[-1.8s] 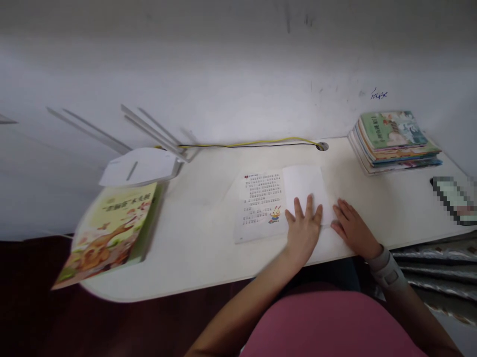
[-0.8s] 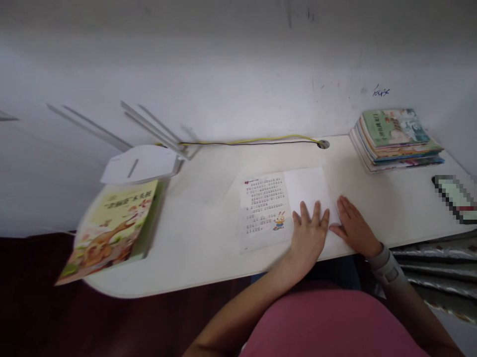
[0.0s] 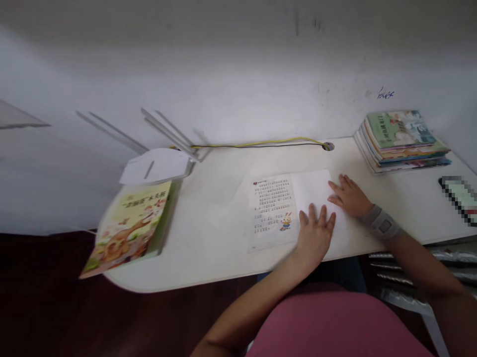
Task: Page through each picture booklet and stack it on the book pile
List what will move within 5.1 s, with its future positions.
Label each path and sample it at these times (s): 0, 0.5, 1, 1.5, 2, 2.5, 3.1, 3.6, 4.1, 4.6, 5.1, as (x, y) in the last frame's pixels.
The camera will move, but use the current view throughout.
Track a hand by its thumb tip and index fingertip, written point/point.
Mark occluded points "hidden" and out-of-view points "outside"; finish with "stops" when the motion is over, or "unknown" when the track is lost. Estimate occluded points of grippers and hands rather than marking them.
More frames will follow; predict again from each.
blue picture booklet: (294, 208) (293, 208) (298, 203) (296, 202) (298, 201) (299, 202) (301, 199) (304, 200) (304, 201) (308, 201) (310, 200)
clear plastic book cover: (296, 209) (296, 209) (298, 204) (296, 204) (298, 203) (298, 203) (299, 200) stops
left hand: (328, 227)/(335, 214) (328, 228)/(335, 216) (295, 218)/(287, 193) (264, 227)/(251, 204) (265, 223)/(256, 202) (267, 223)/(254, 202) (276, 227)/(262, 202) (283, 232)/(265, 203) stops
right hand: (329, 200)/(330, 183) (329, 198)/(333, 180) (328, 209)/(328, 187) (296, 244)/(295, 213) unknown

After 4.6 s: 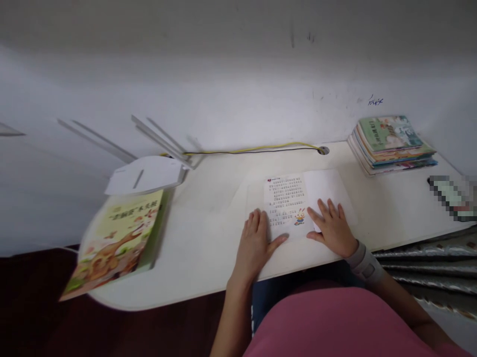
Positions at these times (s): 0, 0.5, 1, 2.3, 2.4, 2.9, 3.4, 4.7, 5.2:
blue picture booklet: (306, 205) (308, 204) (309, 203) (309, 206) (309, 206) (336, 201) (328, 202) (326, 201) (318, 202)
clear plastic book cover: (300, 207) (301, 206) (301, 206) (299, 209) (300, 209) (314, 201) (294, 207) (282, 209) (277, 209)
left hand: (282, 236)/(264, 212) (283, 236)/(265, 212) (284, 235)/(265, 212) (256, 224)/(255, 226) (257, 220)/(257, 224) (303, 193)/(303, 200) (256, 220)/(246, 206) (285, 230)/(274, 204) (290, 228)/(271, 207)

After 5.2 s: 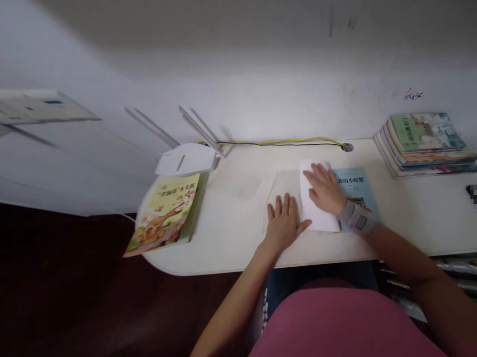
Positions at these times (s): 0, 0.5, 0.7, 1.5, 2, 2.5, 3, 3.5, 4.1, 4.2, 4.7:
right hand: (311, 188)/(305, 171) (319, 180)/(319, 164) (318, 180)/(317, 167) (318, 183)/(316, 170) (317, 182)/(316, 170) (317, 182)/(315, 170) (313, 182)/(309, 177) (321, 215)/(318, 189) (319, 218)/(317, 192) (319, 217)/(318, 189) (315, 215)/(316, 189)

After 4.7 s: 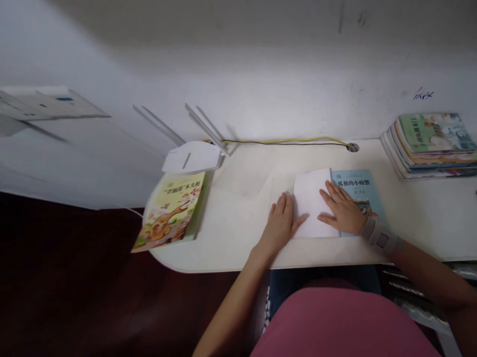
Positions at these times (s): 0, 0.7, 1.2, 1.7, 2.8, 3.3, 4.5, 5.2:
blue picture booklet: (338, 202) (337, 203) (336, 204) (335, 204) (326, 214) (325, 214) (330, 195) (329, 196)
clear plastic book cover: (303, 204) (303, 205) (303, 206) (305, 206) (326, 211) (325, 210) (330, 195) (329, 196)
left hand: (303, 218)/(291, 197) (295, 220)/(284, 201) (296, 220)/(285, 201) (278, 213)/(269, 200) (327, 227)/(323, 200) (291, 188)/(289, 192) (327, 189)/(321, 174) (321, 189)/(314, 175)
right hand: (320, 216)/(321, 190) (322, 215)/(323, 190) (322, 217)/(326, 189) (319, 216)/(323, 193) (355, 208)/(348, 211) (351, 180)/(350, 186) (334, 189)/(336, 174) (333, 188)/(332, 175)

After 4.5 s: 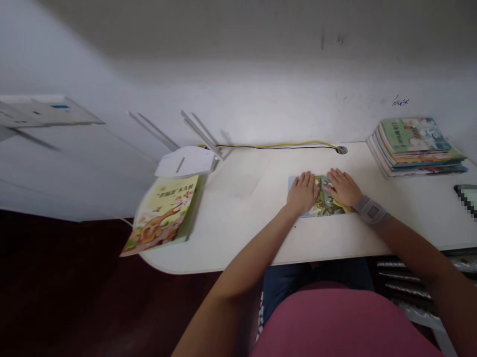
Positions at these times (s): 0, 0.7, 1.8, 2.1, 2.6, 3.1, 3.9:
left hand: (317, 189)/(311, 176) (311, 189)/(305, 176) (299, 178)/(295, 176) (296, 173)/(294, 177) (297, 180)/(293, 176) (297, 180)/(298, 179) (296, 171)/(295, 175)
right hand: (324, 189)/(326, 175) (322, 188)/(321, 177) (340, 174)/(336, 174) (344, 168)/(345, 173) (339, 175)/(342, 171) (333, 188)/(331, 178) (335, 187)/(336, 176)

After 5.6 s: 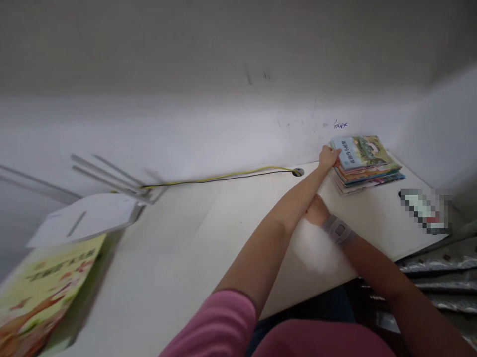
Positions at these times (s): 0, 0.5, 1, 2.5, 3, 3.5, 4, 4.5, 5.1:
yellow-green picture booklet: (45, 302) (45, 302) (45, 302) (45, 302) (5, 321) outside (252, 196) (271, 236) (258, 247)
clear plastic book cover: (171, 230) (171, 230) (173, 232) (250, 252) (250, 252) (250, 252) (250, 252) hidden hidden
left hand: (339, 149)/(337, 152) (222, 210)/(222, 201) (180, 226)/(185, 234) (201, 271)/(196, 249) unknown
right hand: (301, 208)/(298, 204) (301, 207)/(297, 201) (298, 211)/(295, 201) (282, 278)/(273, 260) (282, 278)/(275, 262) (281, 283)/(272, 265) (299, 262)/(295, 251) (301, 263)/(297, 246) (314, 256)/(310, 238)

